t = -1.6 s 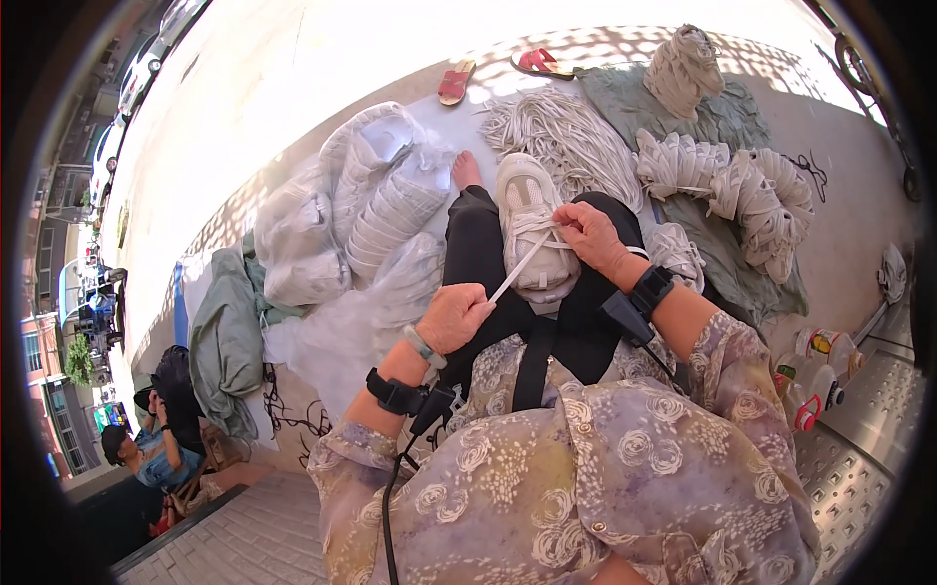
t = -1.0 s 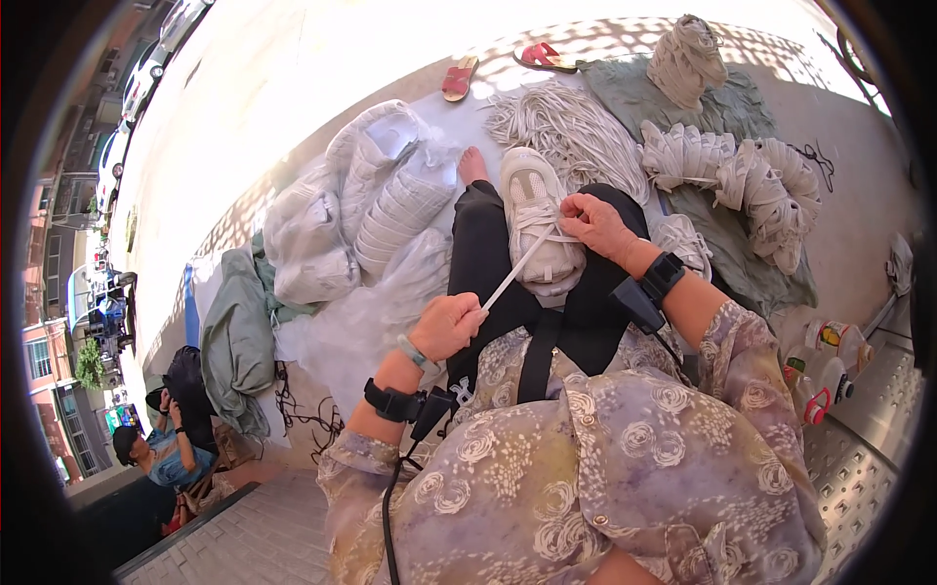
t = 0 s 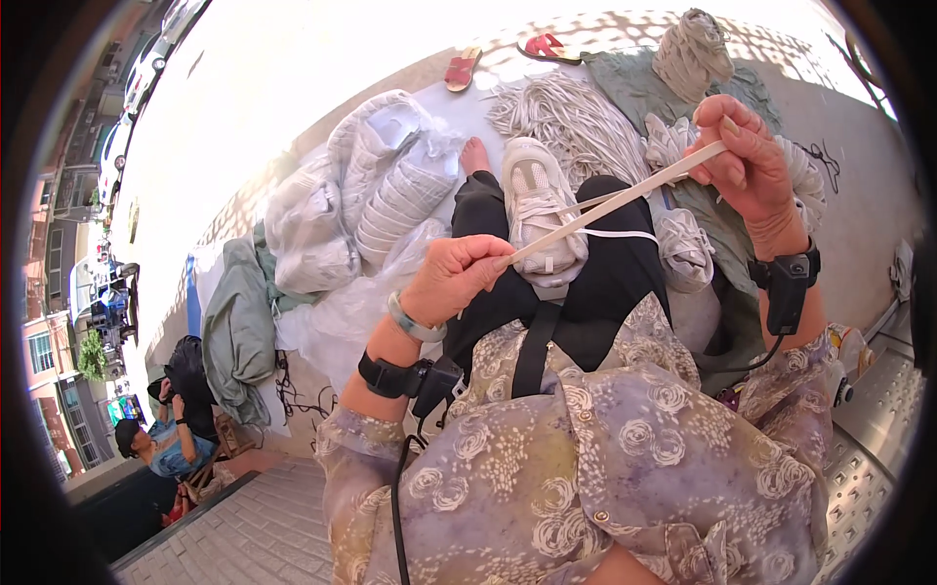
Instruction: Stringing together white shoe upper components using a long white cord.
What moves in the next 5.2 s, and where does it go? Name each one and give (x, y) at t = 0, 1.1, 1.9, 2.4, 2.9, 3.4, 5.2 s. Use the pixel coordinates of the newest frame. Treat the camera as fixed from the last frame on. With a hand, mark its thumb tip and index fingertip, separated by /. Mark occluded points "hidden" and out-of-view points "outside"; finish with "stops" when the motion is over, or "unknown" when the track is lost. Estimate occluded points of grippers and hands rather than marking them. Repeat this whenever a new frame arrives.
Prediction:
long white lace: (586, 219) (623, 189) (543, 220) (560, 207) (564, 219) (568, 221) (573, 220)
left hand: (506, 258)/(514, 257) (589, 230)/(590, 225) (522, 238)/(521, 225) (575, 268)/(590, 256) outside (650, 408)/(646, 390) unknown
right hand: (723, 120)/(687, 112) (830, 115)/(816, 100) (569, 228)/(567, 227) (582, 209)/(585, 207) (600, 207)/(601, 209) stops

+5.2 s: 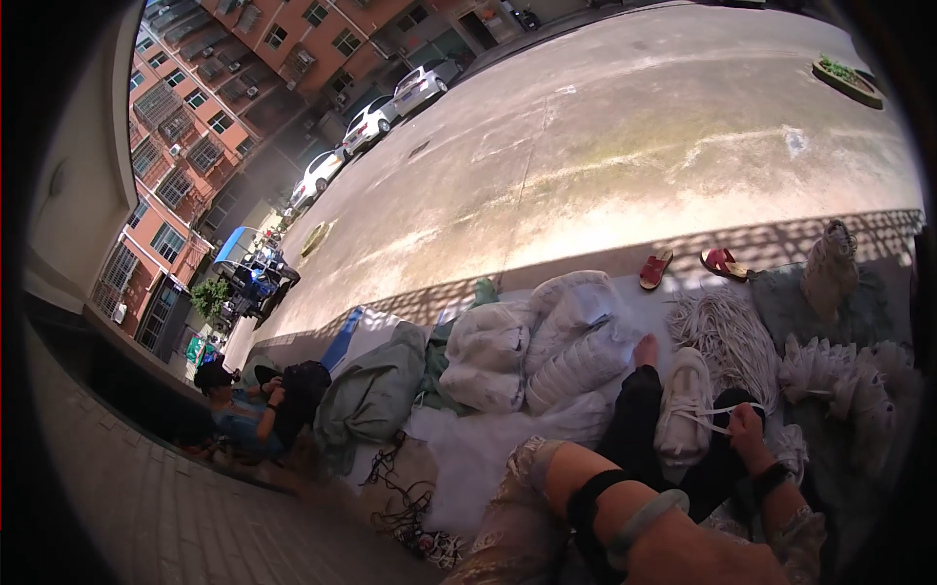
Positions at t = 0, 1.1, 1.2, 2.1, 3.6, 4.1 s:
right hand: (734, 415)/(733, 418) (731, 444)/(732, 444) (730, 447)/(731, 447) (750, 422)/(748, 422) (713, 430)/(716, 431) (722, 418)/(724, 417)

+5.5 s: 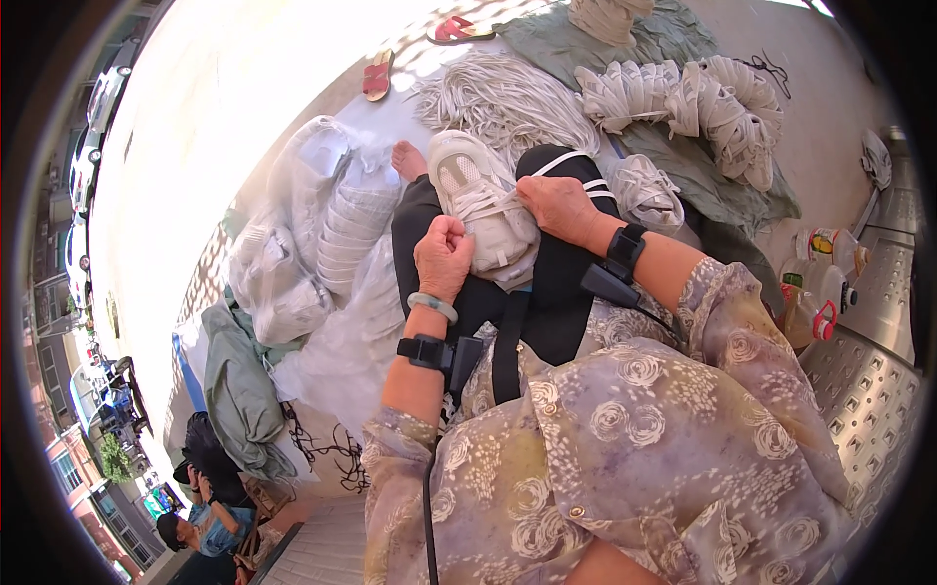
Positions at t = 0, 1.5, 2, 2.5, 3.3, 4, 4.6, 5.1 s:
left hand: (468, 238)/(463, 234) (467, 234)/(460, 233) (468, 234)/(463, 231) (471, 206)/(471, 201) (467, 225)/(467, 222) (449, 218)/(445, 205) (436, 248)/(436, 246) (259, 376)/(260, 379)
right hand: (531, 201)/(529, 196) (527, 193)/(532, 194) (525, 192)/(524, 189) (532, 194)/(522, 188) (524, 186)/(520, 181) (512, 197)/(502, 179) (539, 193)/(524, 172) (570, 203)/(569, 196)

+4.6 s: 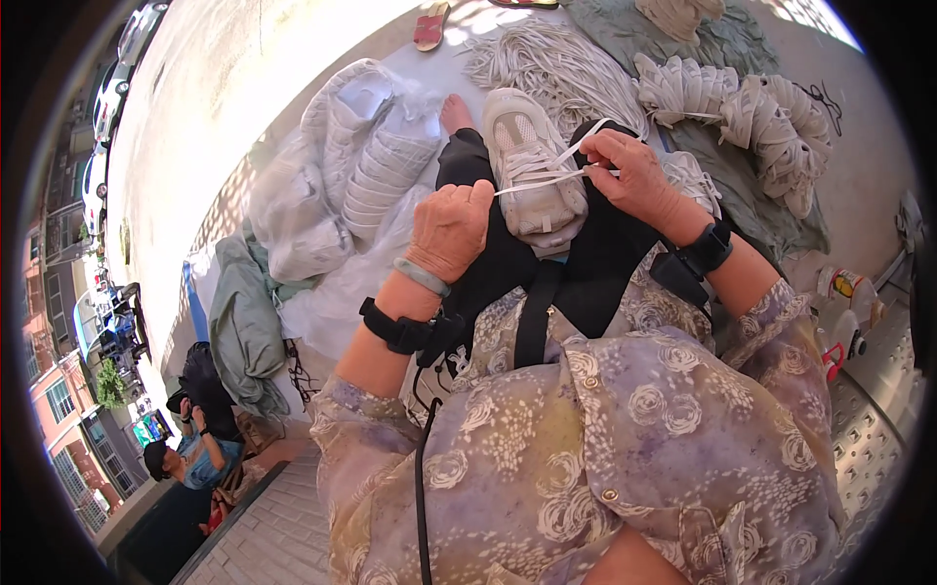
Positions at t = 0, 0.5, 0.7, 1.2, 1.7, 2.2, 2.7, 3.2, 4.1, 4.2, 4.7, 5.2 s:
long white lace: (542, 180) (526, 178) (526, 176) (525, 178) (531, 178) (535, 178) (539, 162) (537, 160) (536, 161) (534, 162) (536, 155) (524, 155)
left hand: (478, 205)/(478, 202) (270, 312)/(271, 315) (256, 352)/(257, 355) (250, 357)/(251, 360) (275, 349)/(278, 354) (496, 215)/(500, 226) (484, 177)/(490, 184) (499, 178)/(499, 185) (502, 177)/(503, 190) (504, 178)/(504, 190) (512, 163)/(505, 177) (528, 194)/(506, 170)
right hand: (592, 170)/(581, 145) (617, 185)/(618, 178) (673, 171)/(672, 166) (818, 143)/(818, 134) (839, 154)/(844, 162) (577, 183)/(579, 196) (580, 151)/(578, 156) (571, 153)/(576, 163) (565, 168)/(581, 168) (565, 177)/(584, 176) (573, 173)/(581, 166) (550, 179)/(551, 168)

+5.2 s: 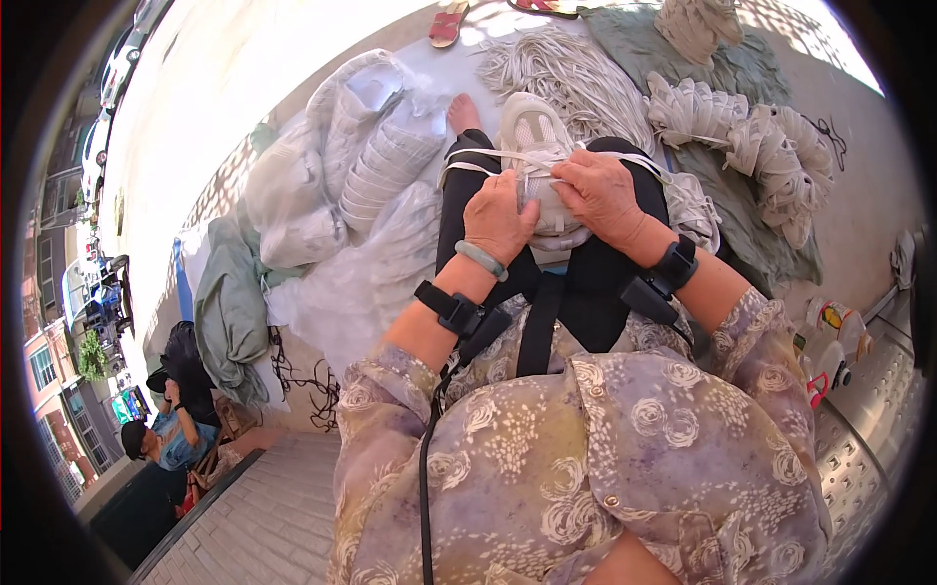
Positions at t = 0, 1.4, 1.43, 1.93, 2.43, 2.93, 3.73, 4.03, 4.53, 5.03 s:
long white lace: (536, 161) (551, 172) (550, 172) (530, 170) (535, 162) (534, 164) (534, 161) (548, 159) (529, 164) (525, 174)
left hand: (535, 201)/(516, 175) (628, 238)/(628, 239) (619, 238)/(620, 240) (472, 177)/(468, 177) (524, 204)/(521, 195) (521, 206)/(519, 198) (525, 200)/(523, 185) (538, 198)/(543, 181) (518, 207)/(521, 188) outside/(654, 473)
right hand: (560, 188)/(562, 177) (651, 237)/(652, 234) (643, 237)/(644, 235) (575, 206)/(572, 195) (556, 207)/(558, 192) (559, 196)/(555, 190) (555, 193)/(546, 184) (559, 191)/(552, 183) (549, 187)/(544, 181) (559, 203)/(562, 192)

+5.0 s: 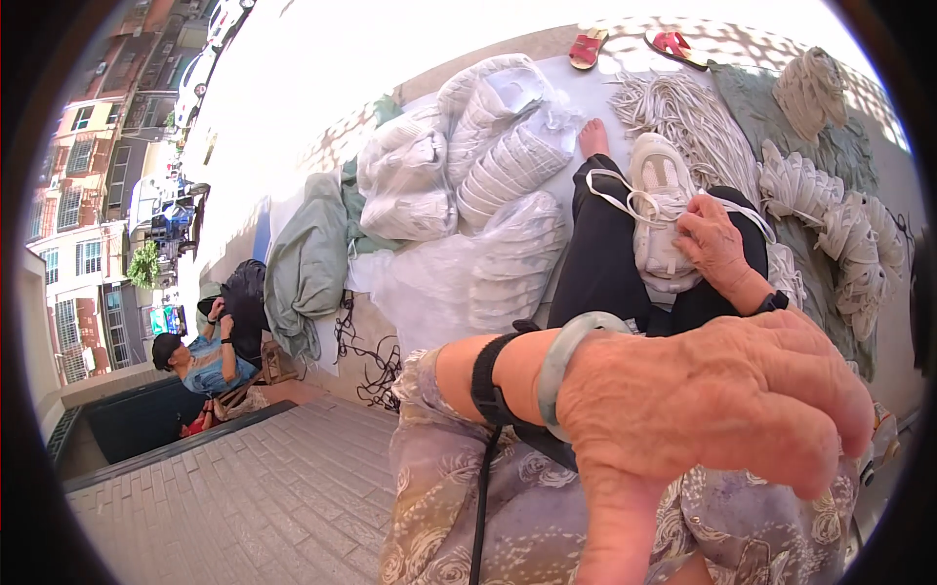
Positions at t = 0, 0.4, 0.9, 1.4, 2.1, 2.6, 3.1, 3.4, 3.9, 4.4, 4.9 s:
white shoe upper: (663, 211) (663, 212) (663, 213) (665, 213) (657, 193) (663, 185) (663, 210) (663, 200) (663, 199) (664, 211) (663, 210)
long white lace: (659, 209) (658, 209) (658, 209) (659, 209) (653, 204) (612, 187) (652, 205) (648, 205) (652, 199) (655, 205) (657, 207)
left hand: (583, 575)/(786, 453) outside/(798, 459) outside (728, 550)/(756, 525) (724, 362)/(719, 345) unknown
right hand: (682, 244)/(688, 234) (684, 243)/(690, 231) (682, 247)/(685, 233) (684, 245)/(683, 228) (685, 234)/(688, 229) (689, 236)/(694, 233) (685, 238)/(692, 234) (686, 235)/(688, 230) (684, 226)/(690, 224) (684, 231)/(683, 228) (674, 232)/(677, 231)

